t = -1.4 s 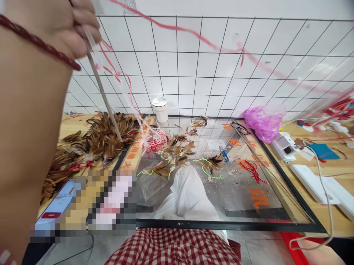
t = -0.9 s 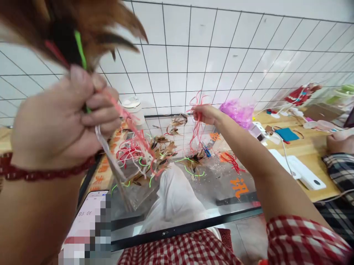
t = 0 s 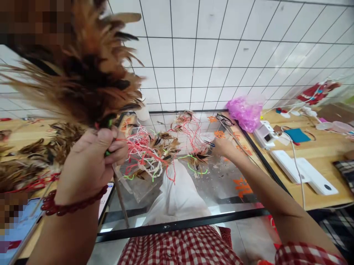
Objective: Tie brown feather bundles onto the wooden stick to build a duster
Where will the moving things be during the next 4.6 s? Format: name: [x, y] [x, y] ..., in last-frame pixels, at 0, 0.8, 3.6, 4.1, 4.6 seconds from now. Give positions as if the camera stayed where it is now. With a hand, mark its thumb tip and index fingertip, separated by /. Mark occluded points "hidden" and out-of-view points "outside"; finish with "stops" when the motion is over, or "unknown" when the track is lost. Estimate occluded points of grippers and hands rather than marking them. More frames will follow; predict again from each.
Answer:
brown feather duster on wooden stick: [88, 81] [64, 100] outside outside [149, 97]
loose thin red string: [191, 131] [191, 131] hidden hidden outside
blue thread snips: [210, 144] [183, 185] [210, 206] stops
long white string: [143, 153] [134, 156] [119, 157] [113, 159] [114, 163]
left hand: [121, 129]/[112, 137] [100, 136]/[94, 146] [34, 203]/[47, 210] outside/[21, 223] [159, 136]/[156, 141]
right hand: [214, 148]/[216, 145] [187, 190]/[185, 194] unknown

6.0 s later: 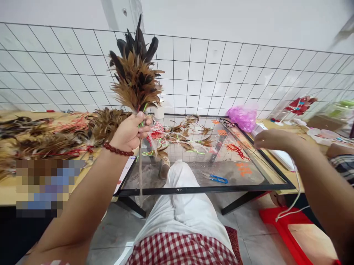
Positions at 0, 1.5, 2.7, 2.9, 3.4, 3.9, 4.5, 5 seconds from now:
brown feather duster on wooden stick: [137, 88] [129, 49] [162, 82] [178, 89] [160, 101] [171, 94] [135, 84] [175, 83]
long white string: [157, 135] [162, 127] [206, 178] [187, 159] [183, 146] [193, 142] [205, 134] [195, 135]
tangled red string: [156, 135] [156, 135] [157, 139] [167, 144] [158, 141] [151, 139] [153, 138] [153, 138]
left hand: [145, 113]/[144, 118] [135, 75]/[133, 80] [161, 104]/[160, 109] [175, 112]/[173, 118] [169, 122]/[163, 130] [177, 114]/[174, 117] [151, 102]/[148, 105] [177, 106]/[176, 108]

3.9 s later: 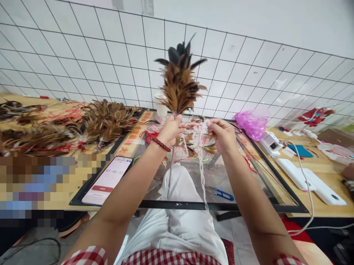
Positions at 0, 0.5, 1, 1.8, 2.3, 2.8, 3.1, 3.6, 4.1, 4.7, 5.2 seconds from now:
brown feather duster on wooden stick: [180, 92] [137, 76] [186, 80] [184, 82] [158, 70] [130, 62] [143, 42] [94, 16] [135, 30] [178, 41] [187, 78]
long white string: [200, 151] [214, 142] [203, 144] [193, 145] [205, 142] [197, 142] [184, 145] [164, 125] [160, 151] [177, 136] [173, 148]
tangled red string: [150, 138] [155, 132] [153, 129] [184, 130] [178, 133] [181, 146] [185, 136] [185, 110] [186, 114] [188, 128] [187, 138]
left hand: [184, 116]/[181, 120] [154, 99]/[151, 102] [184, 106]/[183, 109] [187, 108]/[181, 111] [168, 97]/[162, 103] [146, 90]/[144, 98] [148, 79]/[149, 86] [95, 57]/[100, 58] [151, 76]/[139, 85] [177, 75]/[170, 82] [187, 102]/[182, 106]
right hand: [206, 124]/[208, 125] [243, 123]/[246, 125] [201, 115]/[203, 115] [217, 124]/[218, 126] [315, 143]/[318, 147] [286, 158]/[276, 157] [205, 142]/[205, 142] [196, 117]/[195, 119] [162, 155]/[158, 155] [205, 125]/[203, 131] [183, 120]/[185, 120]

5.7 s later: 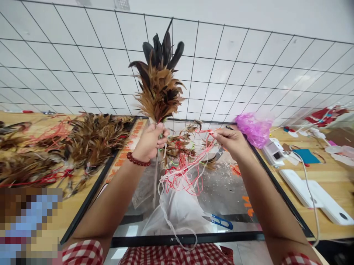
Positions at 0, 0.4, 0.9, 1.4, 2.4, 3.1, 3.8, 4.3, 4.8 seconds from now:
brown feather duster on wooden stick: [159, 96] [189, 99] [144, 82] [79, 58] [121, 62] [204, 102] hidden hidden [82, 66]
long white string: [168, 183] [173, 175] [208, 147] [197, 144] [201, 144] [219, 162] [161, 141] [174, 113] [189, 160]
tangled red string: [185, 168] [183, 176] [191, 170] [197, 165] [201, 169] [203, 169] [203, 169] [207, 160] [204, 170]
left hand: [169, 122]/[162, 128] [190, 124]/[182, 130] unknown
right hand: [213, 135]/[212, 136] [208, 132]/[212, 136] [281, 132]/[290, 146] [261, 134]/[262, 139] [251, 136]/[256, 141] [215, 142]/[213, 139] [253, 149]/[254, 150] [315, 105]/[313, 104] [248, 116]/[247, 119]

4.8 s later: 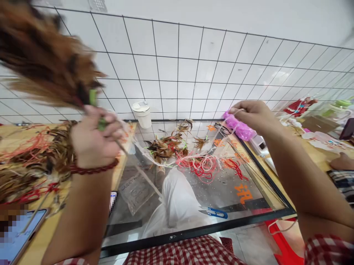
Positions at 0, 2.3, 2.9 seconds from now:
brown feather duster on wooden stick: [58, 74] [128, 94] [79, 85]
long white string: [180, 158] [150, 173] [148, 178]
left hand: [107, 109]/[116, 117] [141, 122]/[141, 129] [97, 115]/[106, 126]

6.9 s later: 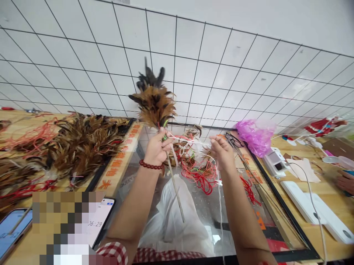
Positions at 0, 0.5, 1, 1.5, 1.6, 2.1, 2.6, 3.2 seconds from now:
brown feather duster on wooden stick: [155, 109] [149, 103] [157, 102] [178, 107] [166, 105] [140, 101] [120, 103] [149, 96]
long white string: [196, 147] [189, 164] [195, 144] [198, 154] [201, 149] [185, 164] [192, 167] [190, 178]
left hand: [165, 127]/[165, 133] [162, 121]/[162, 132] [169, 126]/[167, 133] [186, 133]/[181, 140] [177, 128]/[173, 136] [155, 120]/[155, 131] [137, 122]/[140, 128] [156, 126]/[157, 132]
right hand: [212, 140]/[211, 139] [210, 152]/[209, 151] [197, 142]/[194, 143] [211, 139]/[212, 142] [230, 134]/[230, 139] [218, 155]/[220, 153] [260, 217]/[254, 219] [224, 202]/[219, 202]

